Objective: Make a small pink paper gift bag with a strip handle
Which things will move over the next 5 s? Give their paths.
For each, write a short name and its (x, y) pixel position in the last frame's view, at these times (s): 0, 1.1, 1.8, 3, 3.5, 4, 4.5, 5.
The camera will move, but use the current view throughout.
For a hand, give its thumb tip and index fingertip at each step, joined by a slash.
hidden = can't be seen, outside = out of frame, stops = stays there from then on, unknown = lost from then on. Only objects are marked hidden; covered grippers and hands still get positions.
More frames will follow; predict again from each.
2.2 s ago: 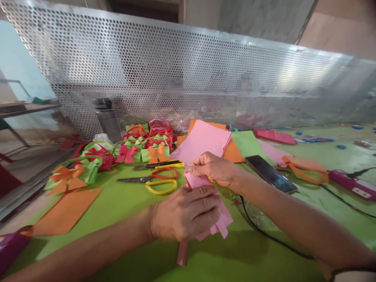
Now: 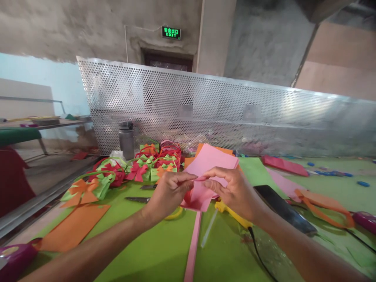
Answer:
folded pink paper bag: (197, 195) (188, 182) (186, 186) (191, 194) stops
yellow hot glue gun: (233, 214) (232, 199) (231, 180) (224, 207) stops
left hand: (192, 181)/(202, 181) (181, 173)/(188, 174) (187, 173)/(191, 178) (192, 183)/(198, 180) stops
right hand: (204, 180)/(200, 180) (242, 205)/(237, 194) (224, 194)/(225, 192) (226, 215)/(226, 217) (226, 216)/(228, 220) stops

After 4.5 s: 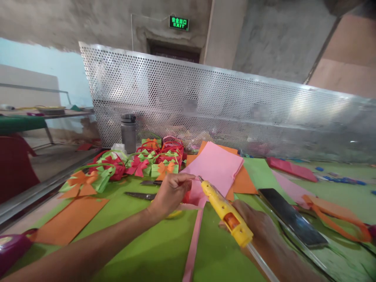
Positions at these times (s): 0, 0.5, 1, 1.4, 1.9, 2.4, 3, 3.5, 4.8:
folded pink paper bag: (193, 195) (193, 195) (193, 188) (191, 185) (191, 185) (195, 190) (200, 202) (205, 213) (205, 216)
yellow hot glue gun: (226, 212) (225, 213) (232, 188) (234, 186) (242, 200) (233, 207) (245, 223) (245, 223) hidden
left hand: (192, 183)/(200, 182) (192, 183)/(199, 182) (189, 178)/(197, 178) (187, 176)/(194, 173) (187, 175)/(195, 171) (192, 180)/(199, 178) (206, 194)/(208, 193) (201, 199)/(212, 199) (204, 200)/(210, 209)
right hand: (229, 222)/(229, 224) (231, 223)/(229, 225) (247, 203)/(240, 186) (252, 203)/(239, 177) (260, 202)/(252, 200) (246, 226)/(245, 230) (212, 184)/(207, 181) (214, 196)/(210, 199) (219, 200)/(214, 206)

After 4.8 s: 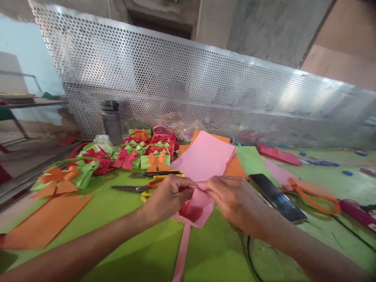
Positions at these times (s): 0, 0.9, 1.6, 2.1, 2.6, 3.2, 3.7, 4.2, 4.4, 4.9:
folded pink paper bag: (197, 206) (194, 207) (193, 209) (192, 208) (192, 207) (192, 212) (192, 212) (192, 213) (193, 211) (193, 209)
left hand: (195, 190)/(201, 199) (191, 192)/(203, 194) (191, 192)/(200, 199) (191, 194)/(196, 202) (193, 192)/(202, 200) (193, 196)/(192, 209) (192, 196)/(199, 200) stops
right hand: (211, 190)/(206, 195) (210, 194)/(205, 200) (200, 196)/(198, 195) (201, 193)/(203, 200) (202, 192)/(201, 197) (201, 195)/(204, 205) (202, 195)/(206, 206) (202, 196)/(205, 207) (203, 195)/(205, 205) (207, 192)/(206, 206)

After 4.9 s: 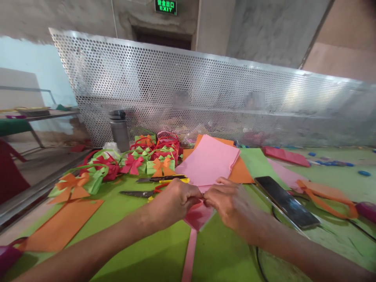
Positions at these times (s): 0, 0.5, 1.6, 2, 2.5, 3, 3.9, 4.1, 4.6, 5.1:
folded pink paper bag: (199, 213) (198, 211) (199, 211) (200, 216) (201, 216) (201, 213) (198, 198) (197, 199) (200, 204) (200, 208)
left hand: (199, 199)/(206, 207) (198, 196)/(204, 203) (199, 198)/(206, 201) (198, 201)/(207, 208) (198, 201)/(208, 209) (198, 199)/(207, 207) (194, 187)/(202, 186) (194, 186)/(201, 186) (195, 190)/(206, 193) (200, 195)/(207, 203)
right hand: (213, 195)/(212, 209) (211, 195)/(210, 206) (214, 197)/(206, 204) (210, 196)/(216, 212) (209, 196)/(213, 212) (214, 195)/(210, 209) (218, 181)/(227, 197) (215, 184)/(225, 196) (213, 191)/(208, 199) (215, 195)/(212, 204)

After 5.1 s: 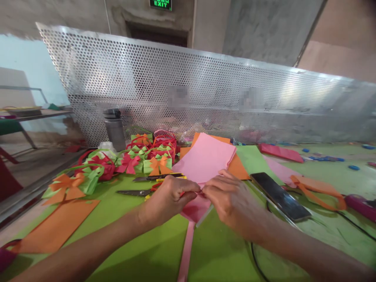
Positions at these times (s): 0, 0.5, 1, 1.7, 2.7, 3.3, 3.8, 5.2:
folded pink paper bag: (196, 205) (197, 204) (197, 207) (195, 199) (192, 195) (193, 204) (193, 207) (188, 189)
left hand: (196, 193)/(203, 200) (196, 190)/(202, 197) (198, 190)/(192, 201) (188, 185)/(199, 188) (184, 177)/(194, 179) (182, 187)/(198, 191) (180, 194)/(199, 199) unknown
right hand: (211, 192)/(208, 201) (203, 192)/(207, 201) (212, 191)/(209, 204) (201, 190)/(201, 189) (209, 177)/(204, 183) (205, 191)/(199, 195) (203, 194)/(197, 200) (207, 176)/(211, 184)

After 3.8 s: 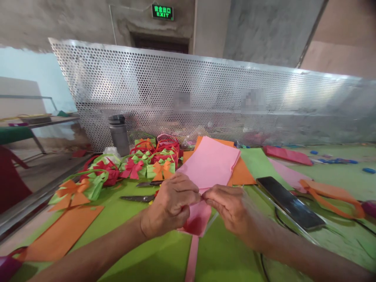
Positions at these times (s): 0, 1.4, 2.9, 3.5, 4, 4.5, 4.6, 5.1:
folded pink paper bag: (197, 215) (192, 195) (206, 221) (207, 214) (193, 195) (195, 191) (199, 182) (199, 189)
right hand: (208, 201)/(202, 207) (212, 182)/(216, 190) (214, 192)/(207, 200) (212, 185)/(207, 178) (216, 179)/(210, 161) (213, 180)/(219, 184) (214, 177)/(220, 182) (207, 187)/(213, 190)

